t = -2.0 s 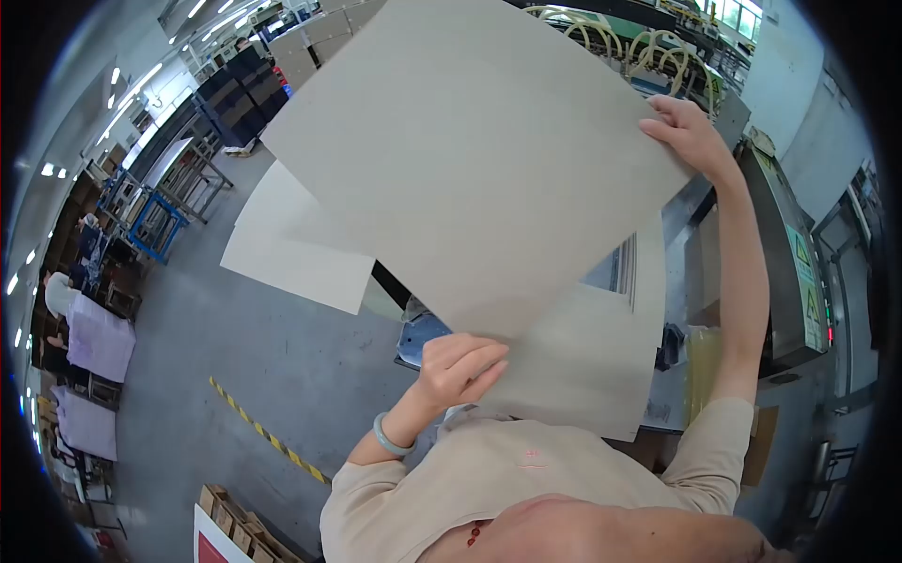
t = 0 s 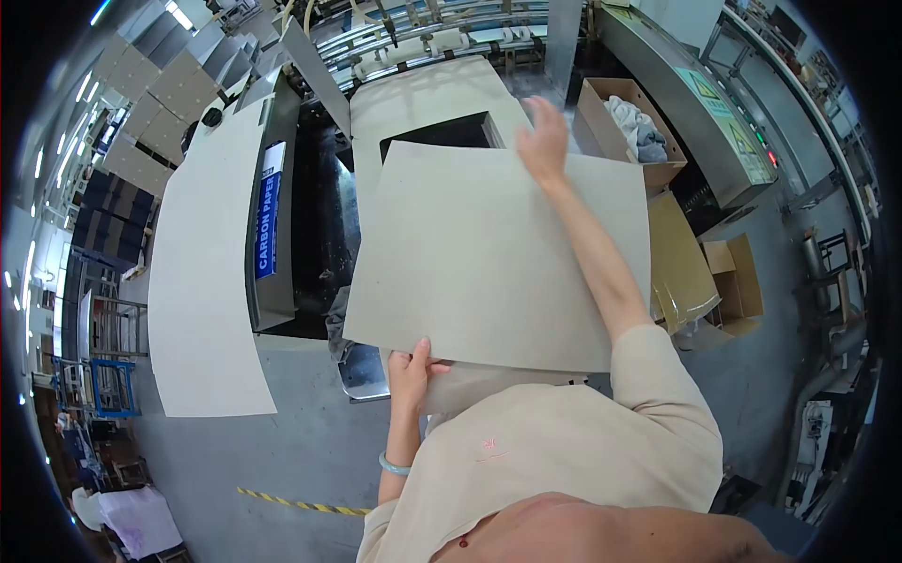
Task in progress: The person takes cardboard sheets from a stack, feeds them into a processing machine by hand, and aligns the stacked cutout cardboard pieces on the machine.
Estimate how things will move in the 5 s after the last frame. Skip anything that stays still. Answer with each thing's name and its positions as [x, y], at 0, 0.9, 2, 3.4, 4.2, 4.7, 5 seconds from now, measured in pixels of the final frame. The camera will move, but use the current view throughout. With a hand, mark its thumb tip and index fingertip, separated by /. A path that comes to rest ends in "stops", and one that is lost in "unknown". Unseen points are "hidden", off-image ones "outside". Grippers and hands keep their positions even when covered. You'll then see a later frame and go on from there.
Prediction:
plain grey cardboard sheet: [493, 253] [490, 256] [463, 149] [463, 99] [459, 95] [461, 88] [449, 74]
left hand: [425, 337]/[435, 344] [425, 339]/[435, 343] [388, 227]/[392, 225] [422, 211]/[424, 204] [425, 210]/[427, 203] [428, 212]/[427, 204] [433, 211]/[428, 200]
right hand: [520, 123]/[526, 102] [470, 109]/[470, 102] [526, 263]/[516, 240] [491, 120]/[489, 125] [488, 117]/[485, 121] [496, 121]/[492, 126] [594, 182]/[591, 173]

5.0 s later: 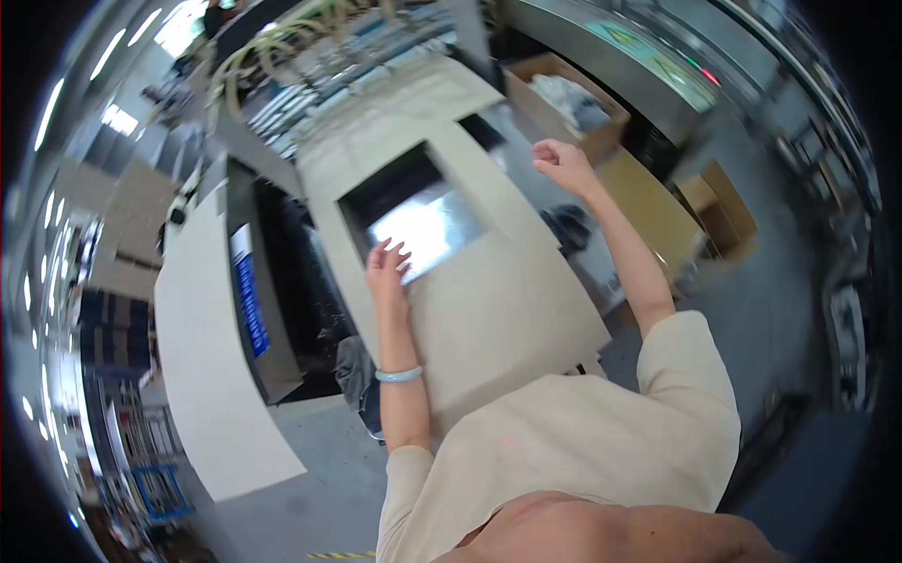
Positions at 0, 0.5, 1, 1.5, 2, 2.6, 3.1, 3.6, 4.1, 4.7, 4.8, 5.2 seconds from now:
cardboard sheet with window cutout: [454, 270] [454, 270] [454, 270] [454, 270] [454, 270] [454, 270] [452, 289] [454, 294] [450, 295] [441, 278] [436, 270] [425, 254]
small dark cloth: [568, 228] [576, 229] [576, 234] [561, 233] [539, 232] [547, 228] [540, 243] stops
left hand: [397, 248]/[390, 238] [563, 215]/[564, 210] [572, 206]/[570, 210] [453, 270]/[443, 250] [269, 459]/[245, 465] [319, 386]/[298, 383] [415, 348]/[373, 339] [396, 349]/[364, 343] [367, 341]/[351, 334] [350, 318]/[348, 314] [344, 311]/[343, 307] [335, 294]/[334, 291]
right hand: [540, 168]/[535, 160] [578, 232]/[581, 219] [579, 228]/[580, 226] [575, 224]/[572, 210] [544, 225]/[543, 207] [550, 239]/[553, 216] [542, 240]/[546, 211] [544, 233]/[541, 217] [539, 233]/[538, 212] [524, 215]/[523, 196] [521, 206]/[520, 189] [506, 189]/[507, 173]

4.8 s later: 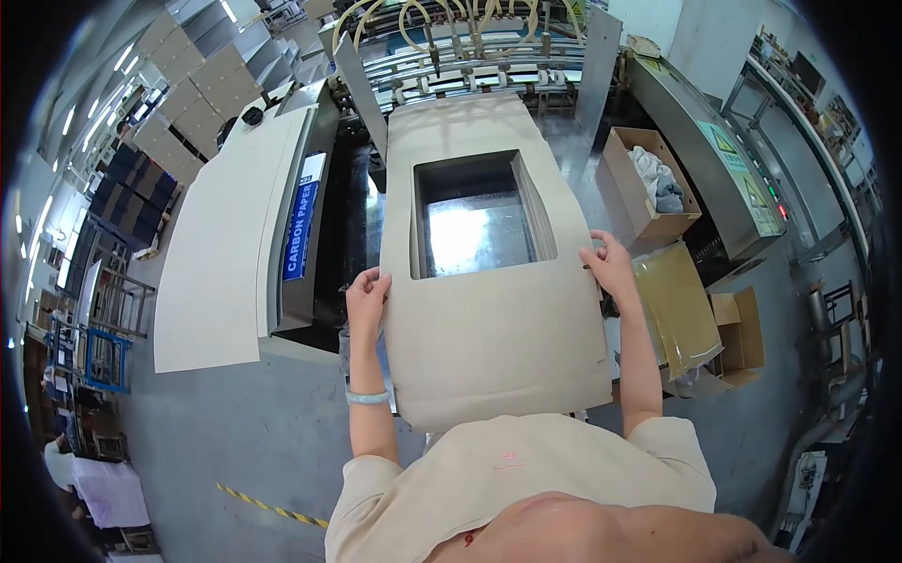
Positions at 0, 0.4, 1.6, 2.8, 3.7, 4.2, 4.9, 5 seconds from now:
plain grey cardboard sheet: [217, 242] [217, 242] [217, 242] [217, 242] [217, 247] [214, 261] [354, 226] [391, 213]
cardboard sheet with window cutout: [488, 277] [483, 258] [471, 207] [459, 175] [458, 166] [427, 139] stops
left hand: [386, 277]/[385, 272] [383, 257]/[382, 254] [337, 252]/[364, 238] [228, 364]/[228, 357] [223, 367]/[227, 358] [234, 374]/[233, 356] [344, 380]/[340, 360] [322, 371]/[324, 356]
right hand: [586, 254]/[590, 239] [579, 234]/[584, 220] [552, 202]/[538, 190] [499, 200]/[474, 197] [477, 214]/[465, 206] [458, 225]/[442, 224] [471, 155]/[451, 128] [520, 139]/[497, 119]

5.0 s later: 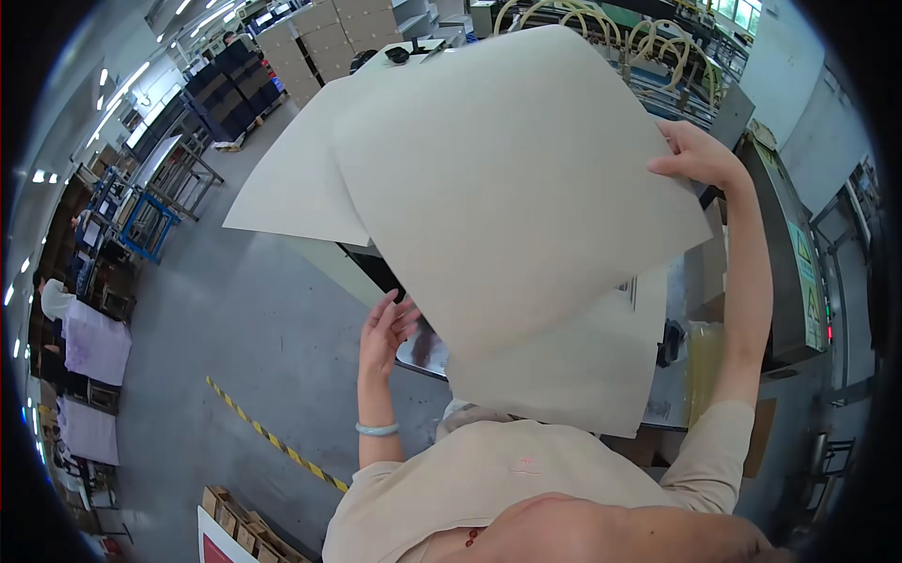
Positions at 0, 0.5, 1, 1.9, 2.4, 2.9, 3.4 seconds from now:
plain grey cardboard sheet: [514, 190] [573, 247] [570, 285] [580, 253] [606, 215] stops
left hand: [392, 306]/[398, 294] [453, 254]/[457, 250] [476, 329]/[480, 331] [478, 282]/[480, 296] [511, 248]/[504, 249] [542, 284]/[550, 265] [554, 326]/[562, 303]
right hand: [660, 171]/[645, 147] [712, 209]/[697, 193] [651, 237]/[648, 206] [578, 383]/[564, 366] [643, 293]/[633, 290] [644, 287]/[637, 288] [640, 287]/[634, 289]

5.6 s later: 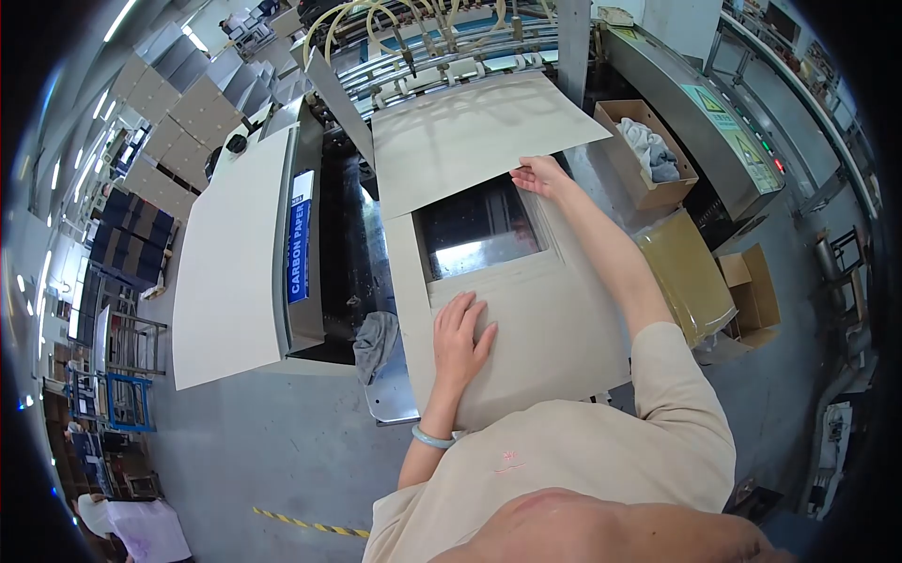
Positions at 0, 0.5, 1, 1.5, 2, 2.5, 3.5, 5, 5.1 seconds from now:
plain grey cardboard sheet: [479, 134] [479, 128] [479, 122] [468, 113] [468, 113] [468, 113] [468, 113] hidden hidden
right hand: [521, 160]/[518, 163] [517, 154]/[512, 158] [508, 147]/[504, 150] [589, 203]/[585, 194] [638, 276]/[642, 264] [626, 268]/[629, 261] [558, 290]/[557, 270] [598, 280]/[607, 258] [595, 281]/[604, 259]

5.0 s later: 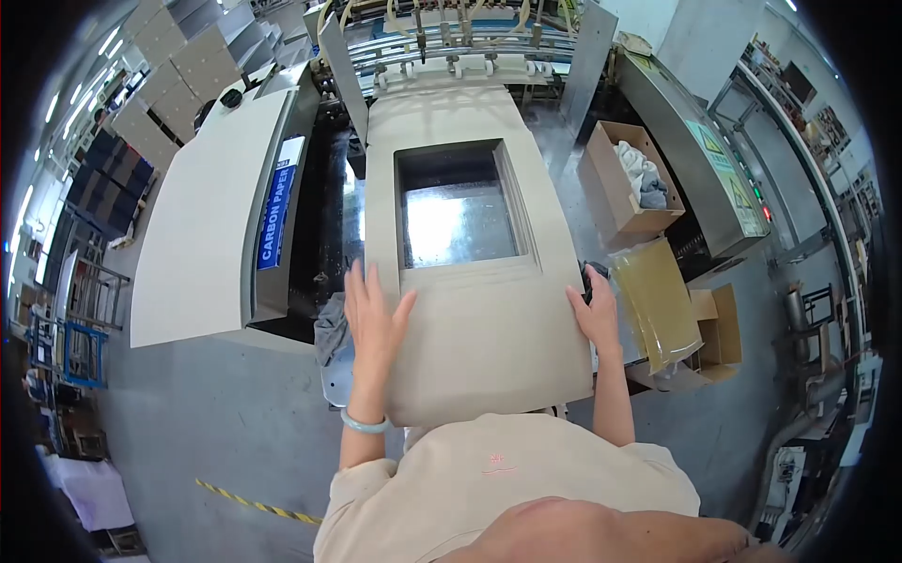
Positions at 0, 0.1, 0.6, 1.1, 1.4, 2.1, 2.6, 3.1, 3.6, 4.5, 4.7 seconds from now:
cardboard sheet with window cutout: [474, 289] [472, 290] [474, 293] [473, 293] [469, 279] [469, 263] [464, 242] [464, 228] [460, 188] [461, 173] [459, 171]
left hand: [412, 295]/[382, 267] [407, 312]/[371, 287] [410, 314]/[368, 290] [379, 299]/[362, 280] [363, 282]/[359, 272] [364, 260]/[363, 254] [362, 237]/[361, 234] [359, 237]/[357, 236] [321, 239]/[350, 224] [371, 255]/[363, 245] [364, 244]/[355, 235]
right hand: [574, 292]/[585, 272] [570, 293]/[582, 273] [577, 278]/[584, 265] [577, 263]/[576, 252] [575, 253]/[575, 241] [569, 236]/[572, 216] [565, 217]/[569, 199] [562, 213]/[566, 200] [573, 194]/[557, 180] [514, 186]/[493, 173] [504, 185]/[482, 173]

